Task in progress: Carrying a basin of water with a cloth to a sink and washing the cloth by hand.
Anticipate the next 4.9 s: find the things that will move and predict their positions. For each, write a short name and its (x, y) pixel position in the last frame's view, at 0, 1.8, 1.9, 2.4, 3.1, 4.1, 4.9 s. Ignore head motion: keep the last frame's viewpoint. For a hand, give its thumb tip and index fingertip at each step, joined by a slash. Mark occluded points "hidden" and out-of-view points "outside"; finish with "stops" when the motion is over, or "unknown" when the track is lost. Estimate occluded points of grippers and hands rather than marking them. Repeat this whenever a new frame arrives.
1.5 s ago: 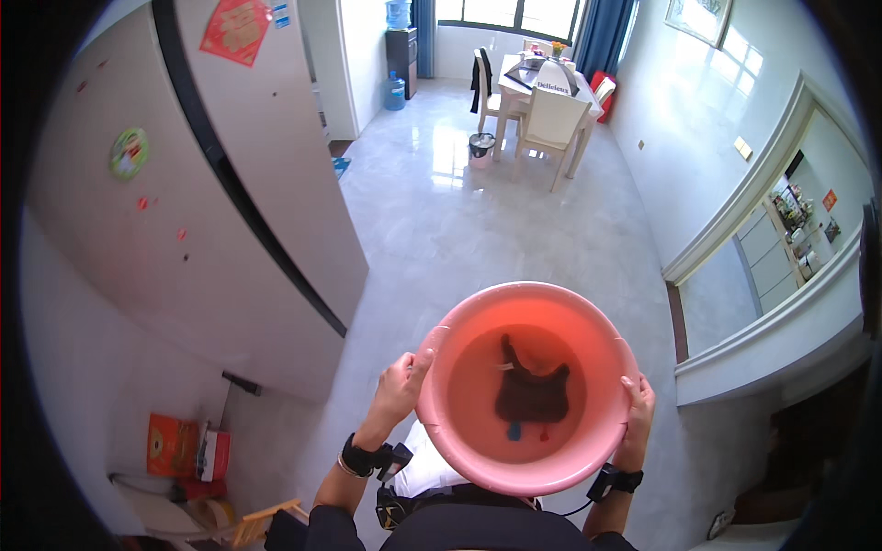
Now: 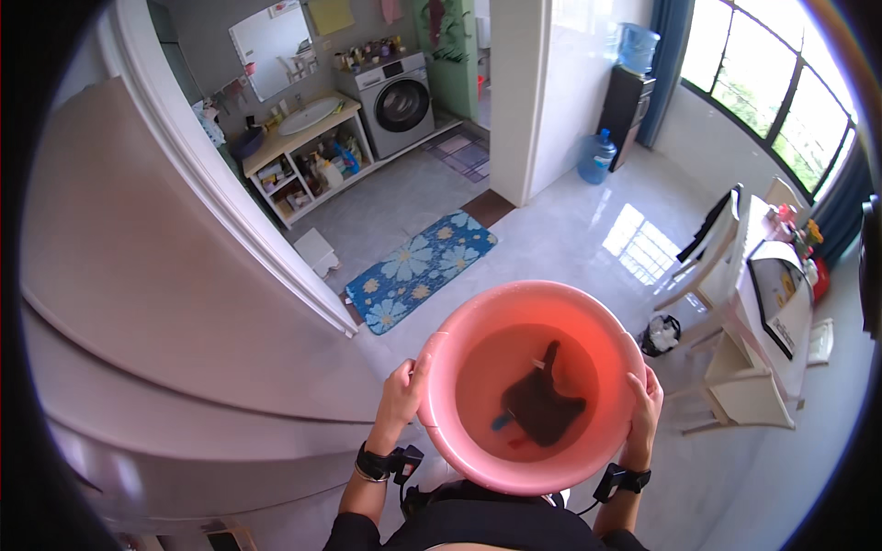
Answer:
pink plastic basin: (531, 387) (421, 96) (427, 88) (451, 68) (481, 65) (423, 78) (325, 126)
brown and orange cloth: (540, 405) (425, 77) (430, 70) (454, 53) (483, 46) (421, 60) (323, 105)
left hand: (424, 360)/(419, 381) (379, 80)/(377, 90) (388, 70)/(386, 80) (419, 51)/(417, 59) (459, 44)/(455, 48) (389, 68)/(385, 74) (297, 120)/(294, 128)
right hand: (632, 378)/(632, 365) (456, 63)/(469, 61) (459, 58)/(474, 57) (479, 46)/(496, 45) (501, 45)/(517, 46) (446, 50)/(451, 51) (337, 89)/(337, 89)

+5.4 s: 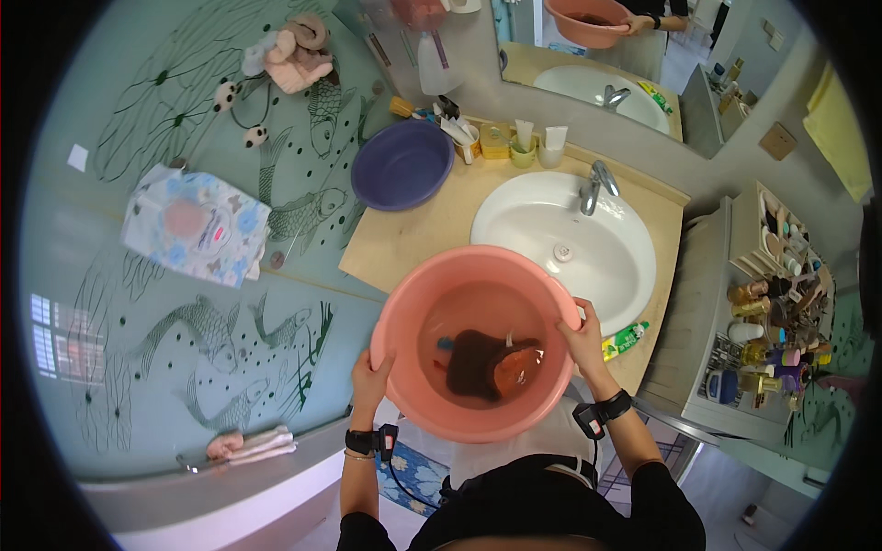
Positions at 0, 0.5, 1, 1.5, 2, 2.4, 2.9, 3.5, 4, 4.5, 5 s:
pink plastic basin: (475, 343) (435, 303) (428, 293) (426, 279) (425, 279) (423, 279) (423, 276) (425, 278) (438, 287) (471, 304) (494, 311)
brown and orange cloth: (491, 366) (431, 292) (423, 278) (419, 270) (432, 280) (427, 299) (385, 292) (377, 287) (384, 282) (416, 289) (448, 279)
left hand: (391, 353)/(384, 358) (361, 287)/(351, 292) (358, 271)/(350, 273) (375, 270)/(364, 250) (433, 310)/(448, 269) (429, 313)/(437, 293) (383, 301)/(373, 285) (362, 296)/(353, 292) (367, 286)/(358, 284) (394, 296)/(384, 284) (426, 282)/(416, 269)
right hand: (559, 323)/(569, 304) (497, 286)/(508, 282) (485, 274)/(498, 271) (481, 269)/(501, 243) (487, 288)/(507, 277) (497, 293)/(517, 283) (485, 287)/(501, 278) (481, 285)/(496, 285) (497, 305)/(508, 304) (533, 339)/(544, 331) (558, 351)/(563, 351)

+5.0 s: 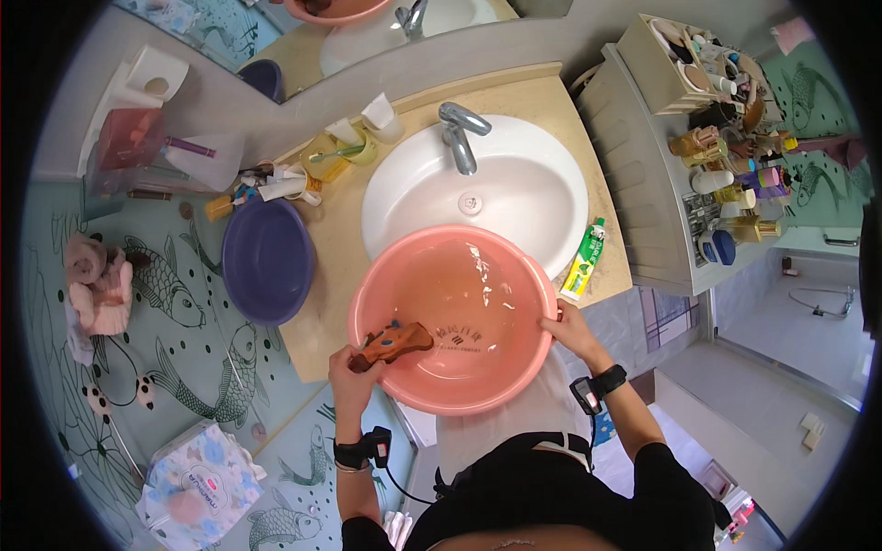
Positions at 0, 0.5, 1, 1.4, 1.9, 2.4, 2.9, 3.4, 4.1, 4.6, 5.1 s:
pink plastic basin: (453, 320) (456, 318) (459, 315) (468, 311) (490, 295) (513, 272) (538, 233) (562, 202) (573, 175) (579, 194) (520, 203)
brown and orange cloth: (393, 342) (396, 330) (397, 324) (404, 316) (430, 300) (450, 281) (470, 261) (448, 245) (417, 240) (410, 242) (398, 251)
left hand: (378, 362)/(360, 359) (376, 352)/(361, 354) (379, 343)/(361, 346) (385, 337)/(369, 339) (411, 326)/(400, 324) (435, 307)/(424, 306) (456, 289)/(445, 285) (449, 260)/(435, 260) (419, 251)/(404, 256) (407, 251)/(394, 256) (394, 261)/(380, 269)
right hand: (539, 321)/(543, 312) (547, 311)/(547, 307) (550, 308)/(550, 307) (560, 299)/(559, 302) (579, 269)/(579, 274) (593, 236)/(598, 241) (580, 223)/(592, 219) (585, 221)/(611, 225) (576, 254)/(589, 250) (587, 238)/(609, 231) (573, 215)/(587, 215)

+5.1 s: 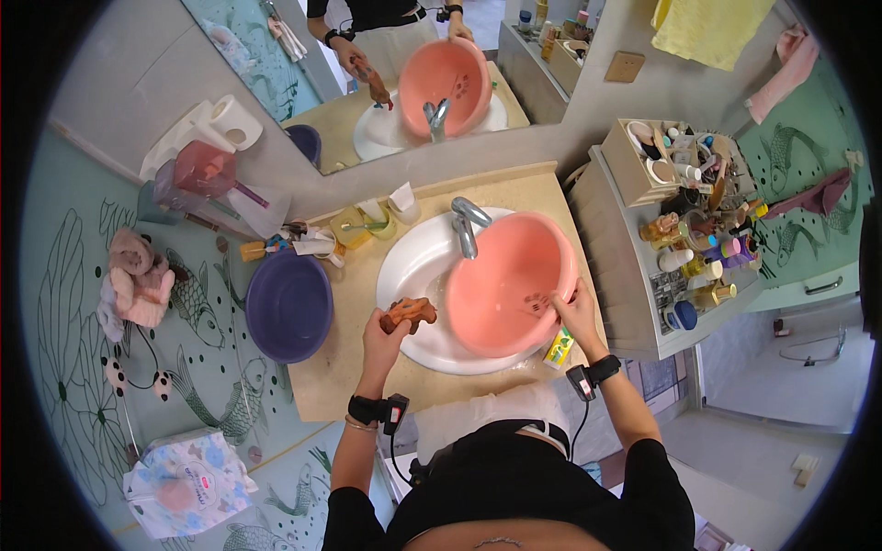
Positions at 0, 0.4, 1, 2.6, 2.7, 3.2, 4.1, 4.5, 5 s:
pink plastic basin: (511, 284) (485, 297) stops
brown and orange cloth: (409, 313) (408, 317) (443, 308) (475, 289) (475, 289) (479, 292) (475, 295) (474, 296) (466, 299)
left hand: (405, 321)/(393, 326) (403, 325)/(389, 329) (444, 319)/(430, 321) (449, 272)/(462, 278) (449, 271)/(464, 277) (475, 265)/(476, 271) (475, 280)/(478, 278) (474, 275)/(477, 275) (447, 308)/(440, 299)
right hand: (552, 294)/(565, 294) (548, 308)/(556, 301) (481, 222)/(478, 226) (500, 279)/(509, 291) (503, 281)/(512, 292) (518, 275)/(527, 289) (514, 287)/(507, 288) (523, 284)/(517, 286) (540, 291)/(540, 288)

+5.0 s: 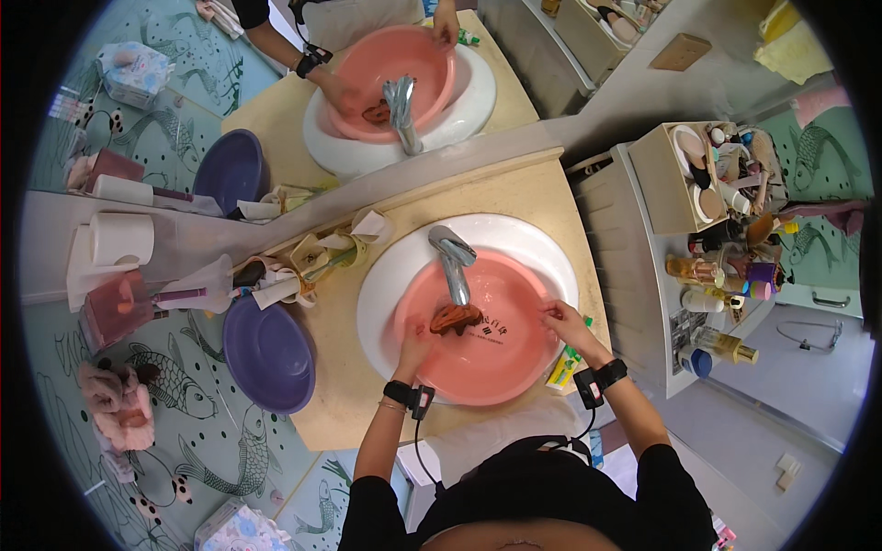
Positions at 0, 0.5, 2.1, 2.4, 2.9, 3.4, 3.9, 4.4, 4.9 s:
pink plastic basin: (475, 325) (474, 327) (460, 361) (441, 374) (417, 398) (415, 406) (452, 370) (474, 326) (475, 326)
brown and orange cloth: (456, 318) (461, 319) (411, 371) (391, 363) (385, 353) (378, 353) (395, 350) (422, 339) (442, 338)
left hand: (436, 333)/(427, 320) (468, 333)/(447, 305) (405, 379)/(395, 379) (389, 374)/(376, 375) (377, 364)/(366, 364) (372, 369)/(362, 368) (388, 365)/(380, 360) (420, 352)/(414, 349) (443, 349)/(430, 341)
right hand: (542, 318)/(541, 310) (544, 337)/(551, 323) (532, 346)/(531, 333) (511, 357)/(506, 347) (483, 373)/(483, 381) (482, 385)/(475, 388) (524, 345)/(522, 337) (542, 314)/(557, 288) (568, 308)/(573, 291)

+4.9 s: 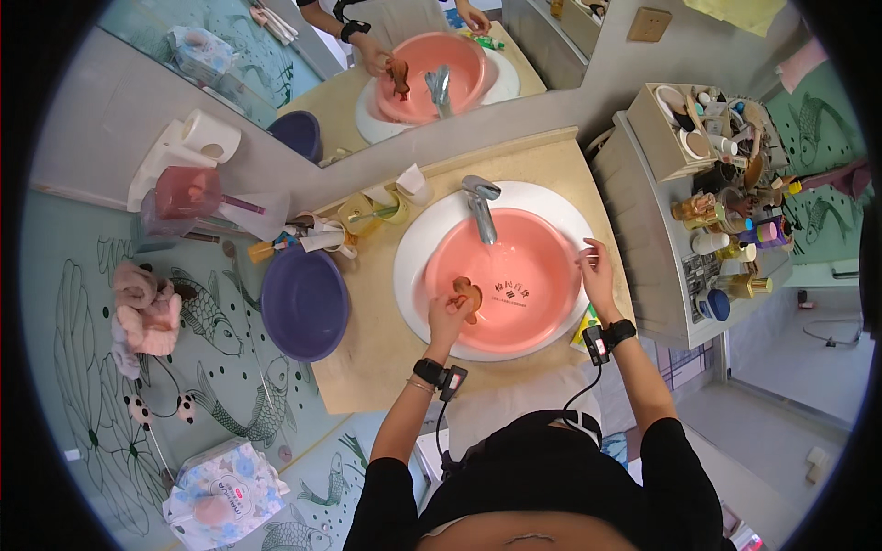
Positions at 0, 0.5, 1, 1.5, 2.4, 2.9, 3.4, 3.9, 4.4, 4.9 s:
brown and orange cloth: (467, 298) (487, 284) stops
left hand: (467, 302)/(455, 297) (458, 309)/(449, 303) (418, 332)/(419, 334) (414, 335)/(418, 335) (400, 346)/(410, 348) (423, 299)/(432, 299) (472, 234)/(488, 234) (481, 234)/(478, 249) (442, 277)/(454, 281) (430, 307)/(434, 310)
right hand: (581, 258)/(585, 242) (519, 263)/(513, 267) (484, 228)/(472, 232) (427, 278)/(418, 286) (498, 237)/(486, 235) (518, 280)/(513, 275) (587, 280)/(574, 278) (560, 280)/(549, 281) (491, 239)/(479, 247) (477, 231)/(467, 239)

